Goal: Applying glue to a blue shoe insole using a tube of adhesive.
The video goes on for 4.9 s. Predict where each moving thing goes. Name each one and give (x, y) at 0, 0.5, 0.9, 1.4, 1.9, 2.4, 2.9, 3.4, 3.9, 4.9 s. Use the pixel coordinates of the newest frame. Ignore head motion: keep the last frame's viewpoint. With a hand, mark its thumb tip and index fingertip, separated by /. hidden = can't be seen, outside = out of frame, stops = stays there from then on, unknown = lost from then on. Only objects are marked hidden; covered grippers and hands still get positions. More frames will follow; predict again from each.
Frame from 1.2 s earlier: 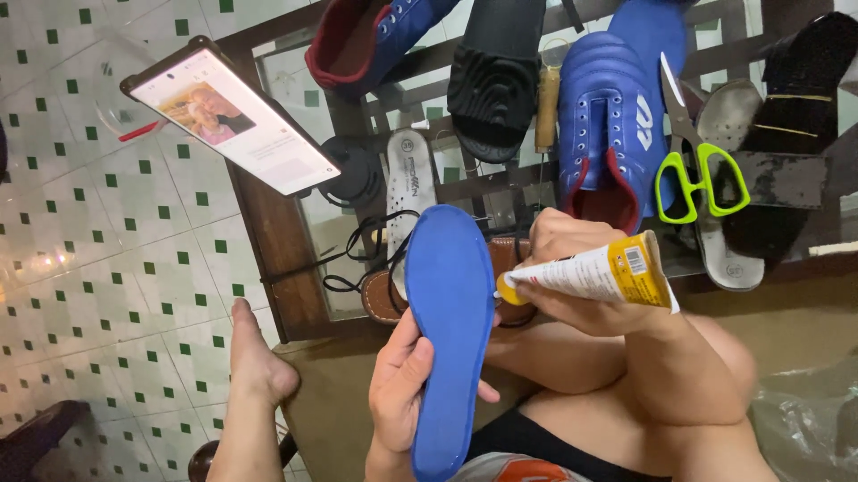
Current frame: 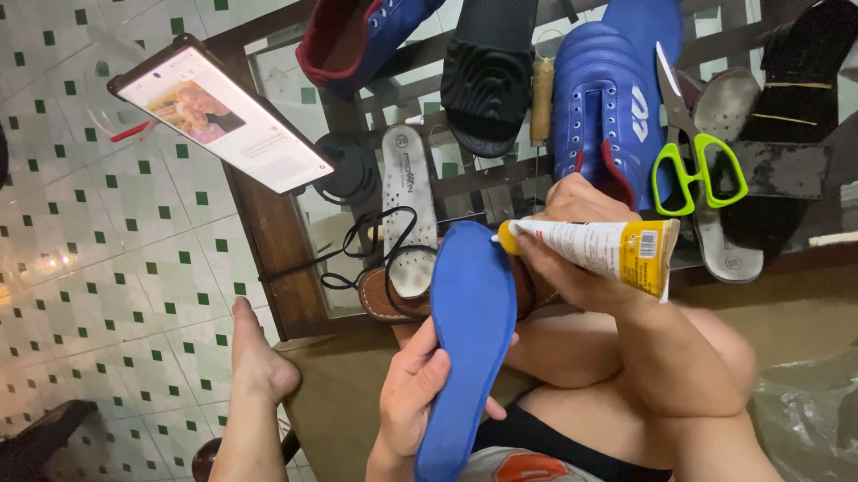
blue shoe insole: (469, 345) (486, 356) (472, 348) (447, 335) (449, 339) (467, 351) (478, 353) (483, 355) (480, 353) (448, 341)
yellow and white glue tube: (593, 249) (593, 249) (586, 249) (577, 255) (575, 250) (587, 242) (591, 240) (592, 243) (587, 244) (581, 252)
left hand: (447, 351)/(475, 308) (467, 361)/(496, 314) (450, 355)/(476, 306) (424, 338)/(447, 289) (428, 342)/(453, 295) (443, 356)/(472, 309) (453, 359)/(483, 313) (461, 360)/(491, 317) (457, 360)/(485, 311) (426, 350)/(451, 300)
right hand: (512, 233)/(529, 239) (517, 234)/(527, 238) (513, 233)/(530, 240) (508, 250)/(523, 257) (508, 251)/(521, 257) (514, 233)/(533, 243) (517, 236)/(533, 240) (517, 233)/(532, 239) (516, 232)/(526, 239) (511, 256)/(525, 259)

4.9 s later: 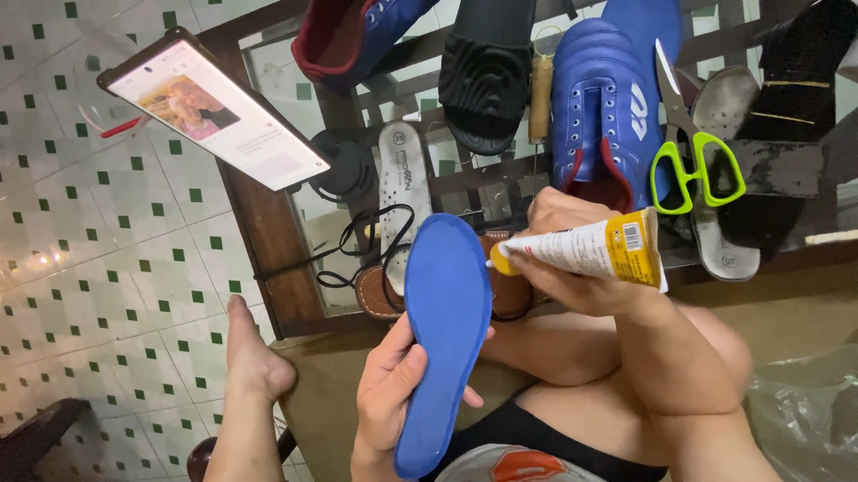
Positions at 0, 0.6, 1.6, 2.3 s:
blue shoe insole: (445, 340) (466, 351) (435, 327) (382, 334)
yellow and white glue tube: (579, 250) (592, 239) (570, 259) (605, 169)
left hand: (423, 349)/(447, 298) (445, 361)/(471, 310) (412, 334)/(435, 286) (357, 339)/(370, 288)
right hand: (509, 254)/(522, 257) (516, 231)/(530, 239) (502, 274)/(513, 276) (550, 192)/(546, 176)

